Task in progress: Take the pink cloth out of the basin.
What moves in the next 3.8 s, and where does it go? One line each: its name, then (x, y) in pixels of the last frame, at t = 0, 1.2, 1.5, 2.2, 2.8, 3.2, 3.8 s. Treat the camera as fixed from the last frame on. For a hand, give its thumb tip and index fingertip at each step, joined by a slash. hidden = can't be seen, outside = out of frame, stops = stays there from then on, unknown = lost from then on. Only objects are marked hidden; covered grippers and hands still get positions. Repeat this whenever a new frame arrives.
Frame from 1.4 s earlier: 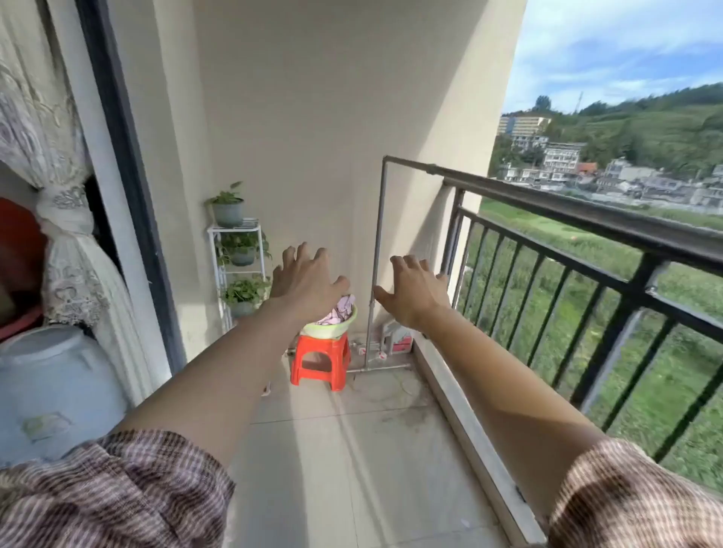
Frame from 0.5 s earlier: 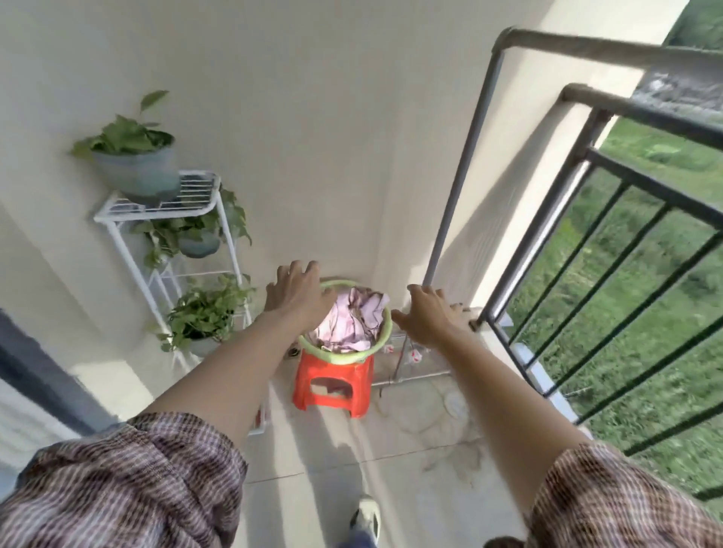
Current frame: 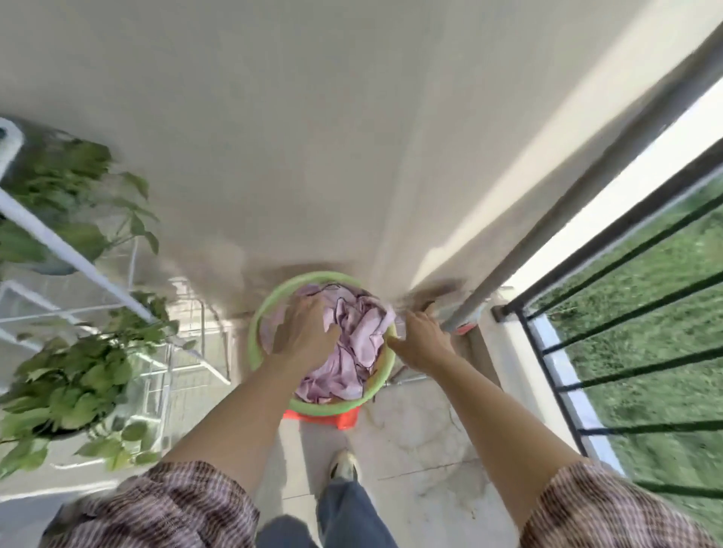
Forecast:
pink patterned cloth: (345, 341) (339, 295) (353, 255) (318, 222) (350, 152) (345, 135) (301, 105)
left hand: (332, 322)/(322, 302) (369, 334)/(361, 300) (365, 257)/(357, 277) outside (247, 79)/(264, 93) outside outside
right hand: (389, 335)/(403, 319) (410, 248)/(398, 252) (439, 132)/(424, 136) (356, 54)/(356, 52) outside outside (406, 141)/(407, 162)

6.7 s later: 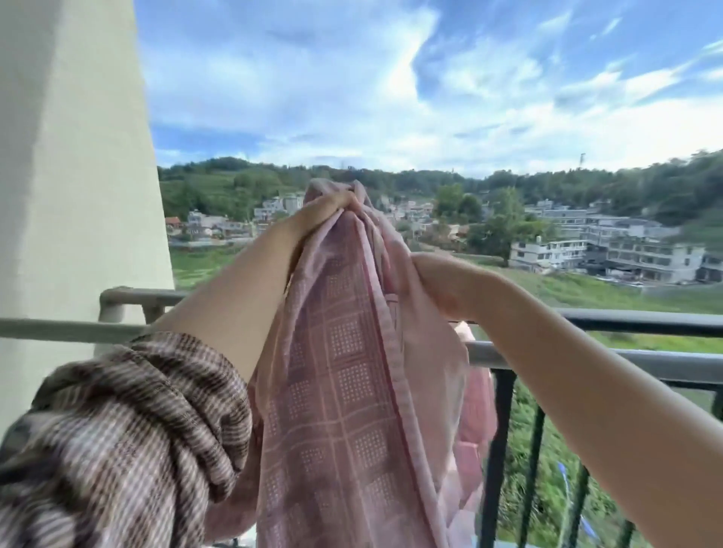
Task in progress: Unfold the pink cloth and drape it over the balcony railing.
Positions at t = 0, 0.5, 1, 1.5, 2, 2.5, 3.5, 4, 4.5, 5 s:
pink patterned cloth: (350, 379) (329, 463) (298, 486) (287, 482) (311, 511) (358, 526) outside outside outside outside
left hand: (369, 206)/(372, 218) (220, 301)/(209, 314) (204, 286)/(221, 303) (221, 287)/(235, 277) (249, 334)/(245, 307) (219, 320)/(228, 312) (566, 343)/(541, 346) (557, 334)/(532, 360) outside outside
right hand: (381, 273)/(377, 286) (362, 288)/(393, 312) (295, 320)/(335, 346) (428, 296)/(440, 327) (392, 368)/(426, 425) (670, 331)/(672, 375) (713, 365)/(714, 410) outside outside outside

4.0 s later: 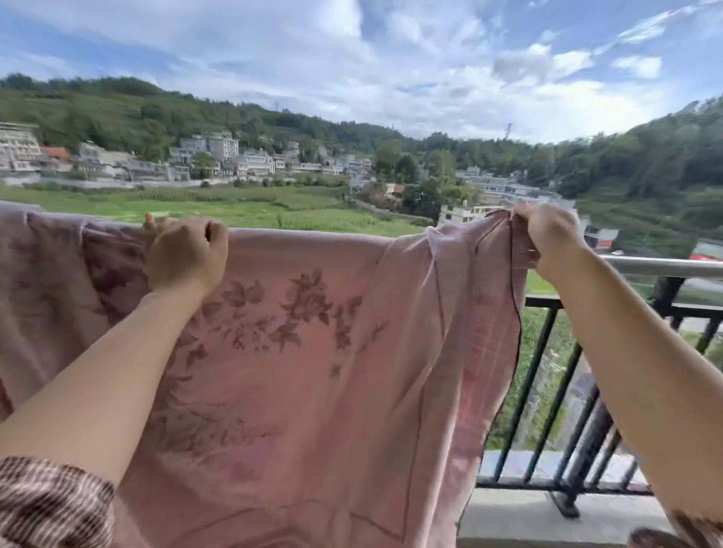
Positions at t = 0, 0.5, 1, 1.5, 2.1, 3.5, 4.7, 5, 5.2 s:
pink patterned cloth: (271, 379) (362, 367) (444, 369) (515, 360) (596, 373) (213, 361) (213, 361) (213, 361) (107, 328)
left hand: (210, 219)/(207, 243) (405, 247)/(407, 235) (590, 289)/(558, 284) (590, 264)/(592, 272) (689, 285)/(680, 267) (703, 378)/(720, 371) (77, 310)/(76, 294) outside outside
right hand: (502, 206)/(503, 223) (572, 272)/(560, 277) (539, 322)/(519, 304) (523, 301)/(512, 303) (618, 268)/(610, 262) outside (193, 263)/(189, 261) outside outside

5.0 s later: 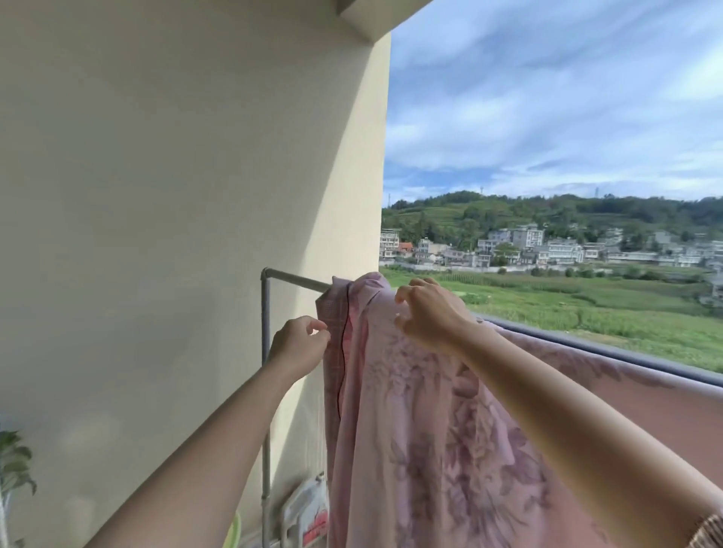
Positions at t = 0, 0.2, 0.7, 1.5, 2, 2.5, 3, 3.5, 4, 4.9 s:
pink patterned cloth: (474, 429) (434, 405) (355, 366) (361, 375) (371, 383) (344, 367) (313, 387) (304, 348) (346, 352) (270, 354)
left hand: (325, 331)/(328, 326) (325, 314)/(315, 310) (294, 239)/(303, 253) (330, 261)/(317, 276) (333, 244)/(330, 251) (268, 248)/(268, 262) (267, 300)/(265, 295) (257, 260)/(259, 264) (302, 261)/(298, 263) (243, 266)/(243, 274)
right hand: (394, 311)/(398, 300) (366, 293)/(365, 286) (344, 256)/(352, 272) (389, 270)/(405, 300) (426, 282)/(427, 308) (429, 271)/(425, 296) (312, 284)/(322, 284) (322, 260)/(319, 266) (316, 267)/(325, 271) (299, 261)/(302, 262)

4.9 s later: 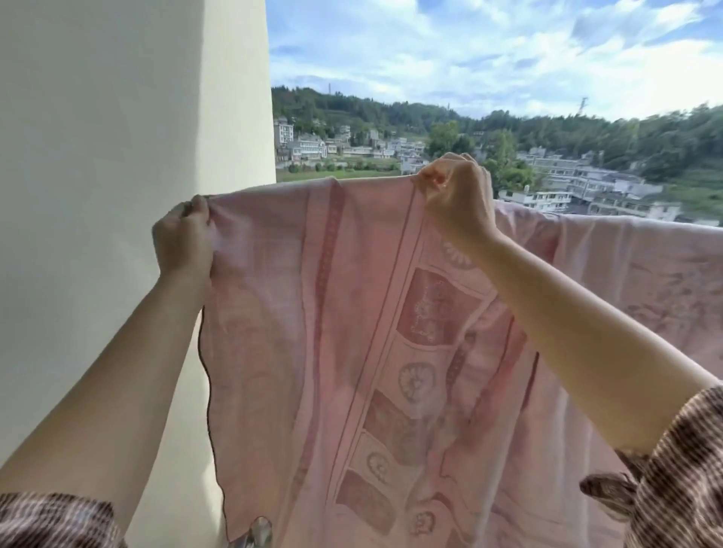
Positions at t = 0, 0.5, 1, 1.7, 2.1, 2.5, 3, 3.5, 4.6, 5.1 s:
pink patterned cloth: (463, 367) (479, 354) (447, 329) (515, 338) (609, 357) (689, 352) outside outside outside outside
left hand: (200, 199)/(215, 219) (252, 229)/(225, 206) (228, 201)/(234, 219) (355, 197)/(361, 185) (540, 212)/(525, 208) (570, 219)/(547, 205) (670, 214)/(627, 223) outside outside outside
right hand: (420, 175)/(417, 176) (466, 218)/(462, 208) (389, 218)/(385, 190) (569, 206)/(554, 199) (641, 217)/(633, 218) (703, 223)/(689, 224) outside outside outside outside

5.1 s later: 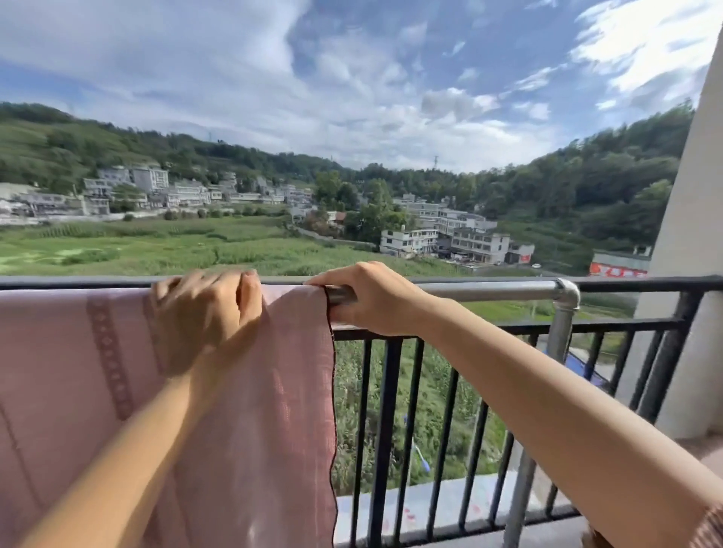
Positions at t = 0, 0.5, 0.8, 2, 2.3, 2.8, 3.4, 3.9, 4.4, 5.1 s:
pink patterned cloth: (192, 424) (223, 423) (216, 469) (458, 415) (513, 395) (562, 379) (621, 359) (584, 374) (599, 405) (599, 405)
left hand: (245, 282)/(242, 311) (259, 275)/(258, 292) (375, 307)/(327, 304) (495, 282)/(509, 298) (541, 287)/(545, 300) (608, 331)/(620, 350) (636, 384)/(688, 381) (594, 355)/(637, 365) (574, 358)/(561, 346) outside
right hand: (320, 310)/(301, 285) (308, 294)/(322, 306) (319, 276)/(338, 289) (470, 318)/(450, 317) (477, 271)/(480, 279) (514, 297)/(511, 309) (609, 298)/(589, 291) (570, 333)/(579, 330) (575, 258)/(580, 268) (283, 447)/(251, 414)

